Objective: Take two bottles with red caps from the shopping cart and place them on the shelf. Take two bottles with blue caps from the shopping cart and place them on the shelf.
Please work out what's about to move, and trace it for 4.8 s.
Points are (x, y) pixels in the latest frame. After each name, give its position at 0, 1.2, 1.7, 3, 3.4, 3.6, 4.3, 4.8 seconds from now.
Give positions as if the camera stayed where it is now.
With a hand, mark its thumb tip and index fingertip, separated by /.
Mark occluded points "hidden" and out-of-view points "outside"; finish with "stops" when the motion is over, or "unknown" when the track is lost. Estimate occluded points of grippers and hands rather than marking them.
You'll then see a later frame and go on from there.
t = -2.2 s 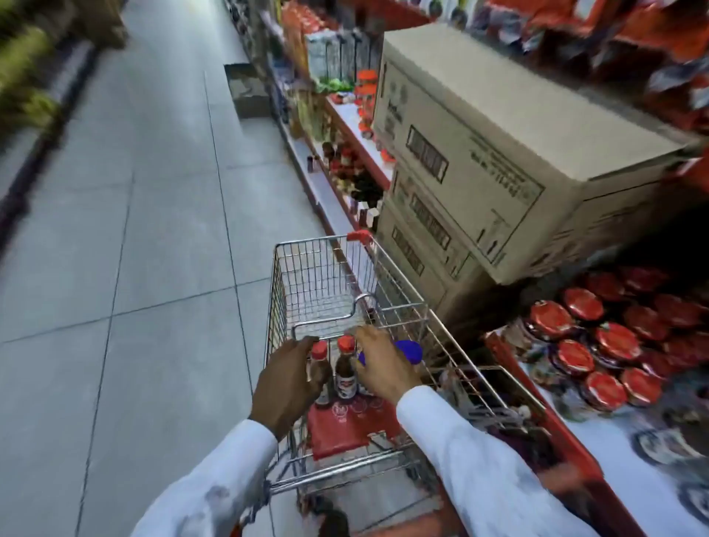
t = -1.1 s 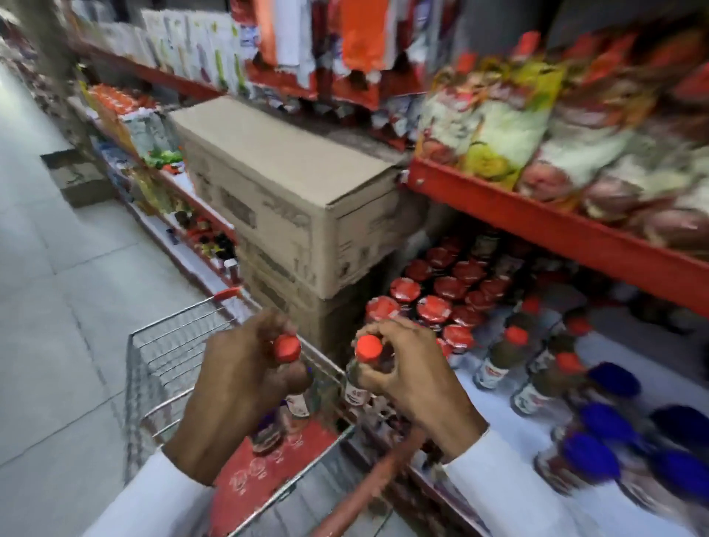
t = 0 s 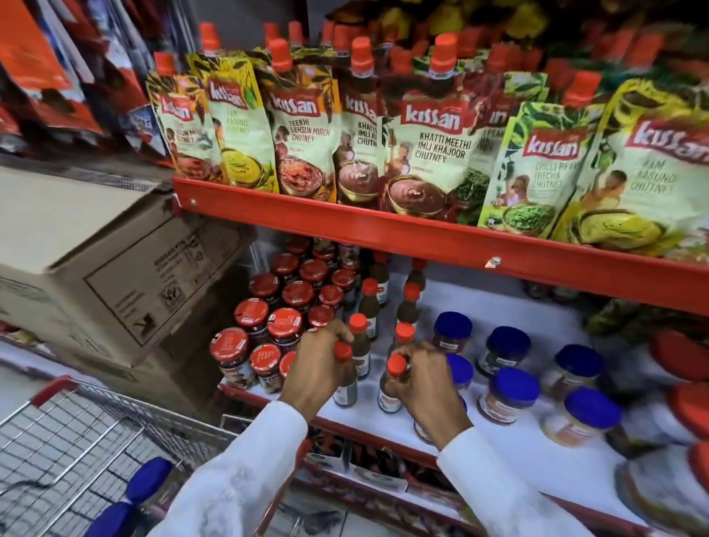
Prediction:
blue-lidded jar: (116, 525) outside (150, 513) (466, 434) (533, 434) (527, 437) (520, 433) (520, 433)
blue-lidded jar with pale contents: (156, 487) (150, 493) (163, 491) (542, 433) (603, 449) (590, 452) (582, 451) (577, 450)
left hand: (343, 368)/(351, 346) outside/(64, 529) outside/(112, 505) (542, 501)/(502, 419) (565, 456)/(562, 413) (547, 453)/(551, 424) (506, 435)/(510, 395) (353, 381)/(351, 358)
right hand: (396, 384)/(394, 374) (136, 506)/(112, 458) (142, 507)/(127, 481) (573, 468)/(559, 432) (635, 472)/(624, 447) (631, 472)/(617, 456) (570, 448)/(564, 388) (407, 383)/(414, 343)

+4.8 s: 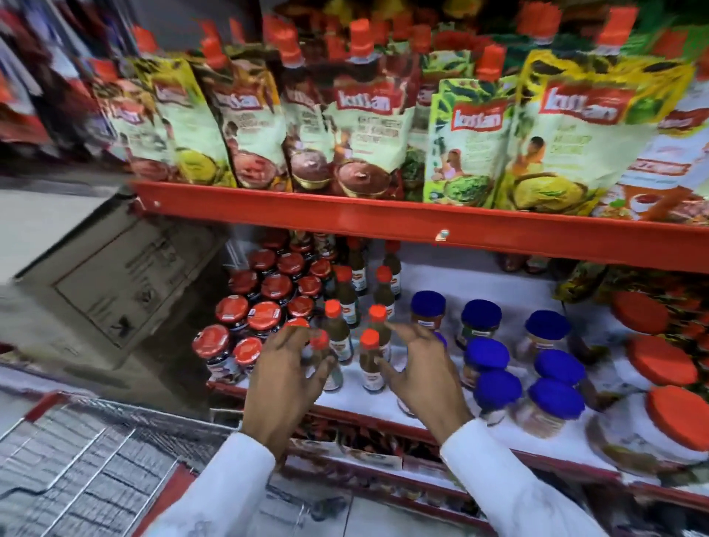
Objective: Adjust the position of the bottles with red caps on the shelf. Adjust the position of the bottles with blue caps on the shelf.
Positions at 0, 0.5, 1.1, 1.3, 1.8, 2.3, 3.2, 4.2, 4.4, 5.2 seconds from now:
blue-lidded jar: (495, 396) (495, 396) (495, 396) (495, 396) (495, 396) (495, 396) (500, 399) (502, 403) (525, 401) (525, 401)
blue-lidded jar with pale contents: (548, 407) (548, 407) (548, 407) (548, 407) (548, 407) (548, 407) (568, 401) (555, 403) (563, 411) (579, 417)
left hand: (327, 362)/(324, 340) (326, 353)/(324, 324) (330, 350)/(326, 325) (331, 351)/(326, 326) (330, 352)/(327, 328) (331, 354)/(327, 324) (494, 407)/(499, 381) (468, 399)/(490, 366) (523, 400)/(539, 376) (560, 419)/(569, 396)
right hand: (379, 359)/(383, 321) (360, 353)/(367, 334) (360, 362)/(367, 340) (358, 362)/(366, 338) (356, 356)/(366, 335) (351, 363)/(370, 333) (533, 406)/(519, 386) (527, 418)/(532, 397) (590, 425)/(589, 387) (612, 431)/(587, 391)

